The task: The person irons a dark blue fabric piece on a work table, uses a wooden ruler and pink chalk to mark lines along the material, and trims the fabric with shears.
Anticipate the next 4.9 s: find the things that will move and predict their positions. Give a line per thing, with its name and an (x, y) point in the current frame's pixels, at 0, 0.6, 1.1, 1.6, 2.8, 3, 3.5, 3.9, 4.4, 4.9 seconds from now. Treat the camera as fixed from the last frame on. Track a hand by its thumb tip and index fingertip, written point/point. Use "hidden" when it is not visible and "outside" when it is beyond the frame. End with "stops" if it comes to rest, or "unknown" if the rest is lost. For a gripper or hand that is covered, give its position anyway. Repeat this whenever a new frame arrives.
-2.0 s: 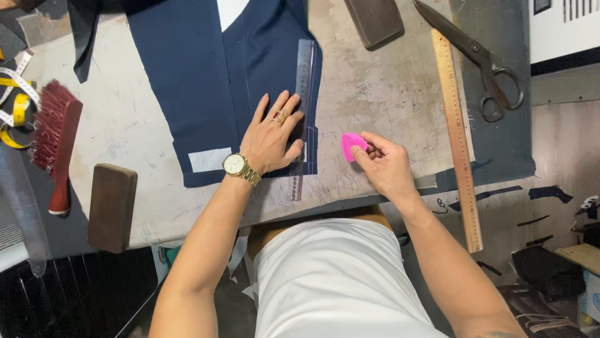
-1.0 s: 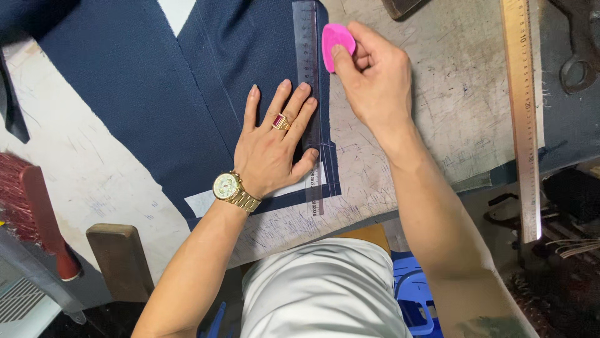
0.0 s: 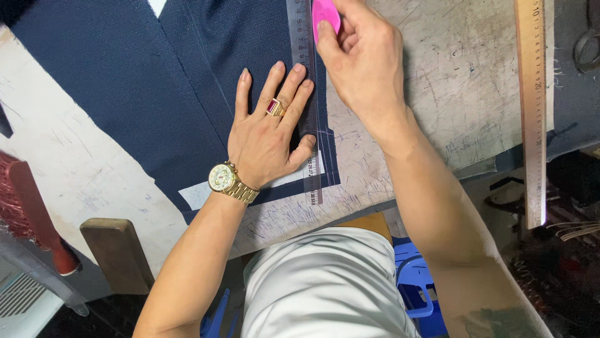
pink tailor's chalk: (325, 17) (328, 63) (328, 84) (329, 108) (332, 153) (367, 165) (445, 136) (466, 129) (344, 193) (245, 250)
long clear plastic ruler: (307, 89) (307, 95) (308, 102) (309, 105) (310, 112) (298, 132) (297, 126) (157, 223) (125, 229) (125, 229)
left hand: (313, 137)/(311, 81) (316, 141)/(312, 85) (318, 142)/(311, 87) (318, 141)/(312, 89) (318, 146)/(310, 95) (306, 163)/(304, 118) (295, 169)/(279, 175) (181, 245)/(167, 242) (201, 221)/(194, 215) (227, 259)/(226, 243)
right hand: (324, 25)/(330, 38) (328, 71)/(333, 79) (329, 89)/(330, 95) (329, 113)/(329, 117) (335, 157)/(329, 141) (366, 171)/(369, 153) (447, 144)/(460, 120) (468, 137)/(477, 114) (350, 199)/(350, 182) (254, 252)/(253, 240)

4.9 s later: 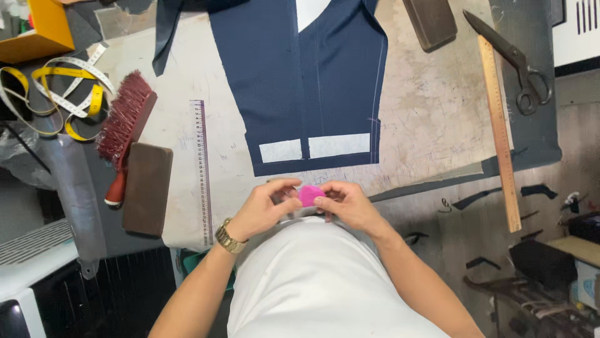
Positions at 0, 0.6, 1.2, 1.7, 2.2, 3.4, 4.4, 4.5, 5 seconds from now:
pink tailor's chalk: (310, 195) outside hidden hidden hidden hidden hidden hidden hidden
dark blue fabric piece with white patches: (305, 68) (305, 68) (305, 68) (305, 68) (316, 76) (306, 99) (307, 104) (308, 104) (317, 100)
left hand: (298, 196)/(298, 185) outside (44, 7)/outside unknown
right hand: (316, 200)/(314, 193) (329, 183)/(333, 171) (363, 166)/(368, 157) (373, 136)/(381, 122) (358, 157)/(354, 142) (364, 97)/(371, 84) (358, 174)/(362, 162) (356, 176)/(360, 166) (389, 160)/(390, 151)

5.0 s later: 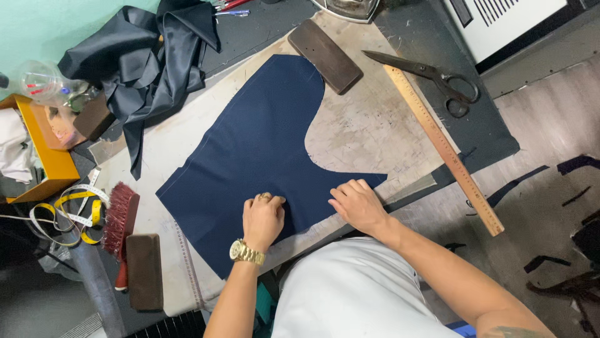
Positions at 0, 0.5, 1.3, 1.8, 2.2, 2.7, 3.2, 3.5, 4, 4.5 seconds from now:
dark blue fabric piece with white patches: (258, 164) (258, 166) (200, 107) (251, 103) (266, 104) (263, 105) (264, 108) (266, 117) (273, 134) (274, 134)
short clear plastic ruler: hidden hidden hidden (187, 166) (149, 173) (141, 178) stops
left hand: (276, 205)/(280, 198) (235, 94)/(239, 93) (107, 29)/(112, 22) (190, 174)/(176, 159) (172, 184)/(153, 182) (212, 171)/(211, 169) (239, 184)/(238, 188) (223, 210)/(220, 209) (247, 235)/(241, 234) (246, 243)/(244, 240)
right hand: (332, 198)/(333, 189) (339, 178)/(344, 181) (317, 153)/(312, 148) (350, 156)/(348, 148) (349, 160)/(359, 151) (352, 153)/(363, 143) (352, 150)/(361, 142) (358, 155)/(366, 144) (368, 158)/(378, 147) (367, 167)/(376, 155)

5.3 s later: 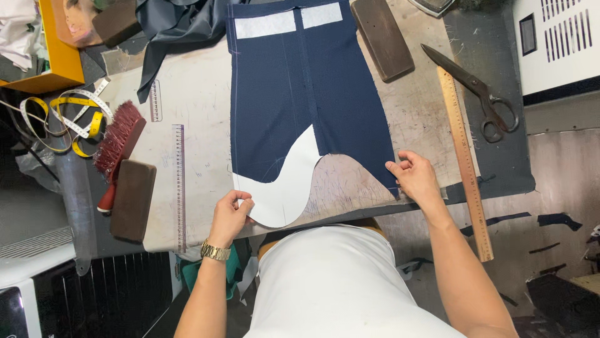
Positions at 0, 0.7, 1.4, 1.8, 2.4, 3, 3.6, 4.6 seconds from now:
dark blue fabric piece with white patches: (307, 103) (301, 105) (304, 103) (302, 105) (301, 91) stops
large dark tailor's shears: (476, 88) (476, 88) (476, 88) (476, 88) (476, 88) (476, 88) (476, 88) (468, 104)
left hand: (250, 202)/(249, 198) (235, 176)/(238, 169) (258, 138)/(255, 121) (269, 142)/(262, 124) (260, 88)/(255, 66) (242, 151)/(237, 134) (248, 198)/(241, 186) (367, 89)/(369, 65)
right hand: (390, 164)/(400, 156) (379, 152)/(388, 144) (345, 145)/(354, 134) (340, 128)/(349, 115) (323, 76)/(331, 58) (345, 105)/(347, 95) (404, 143)/(406, 136) (481, 140)/(485, 122)

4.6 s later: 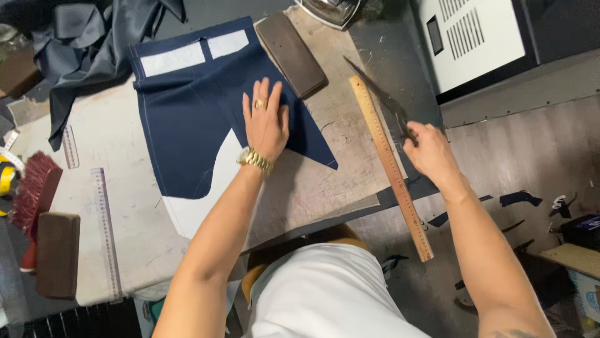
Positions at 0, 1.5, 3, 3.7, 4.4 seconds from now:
large dark tailor's shears: (392, 109) (349, 191) (331, 148) (367, 152) (375, 123)
left hand: (285, 109)/(280, 86) (326, 159)/(323, 158) (322, 158)/(320, 160) (320, 216)/(315, 215) (148, 249)/(148, 242)
right hand: (407, 143)/(408, 125) (350, 213)/(350, 221) (331, 171)/(334, 175) (352, 178)/(359, 183) (365, 160)/(372, 147)

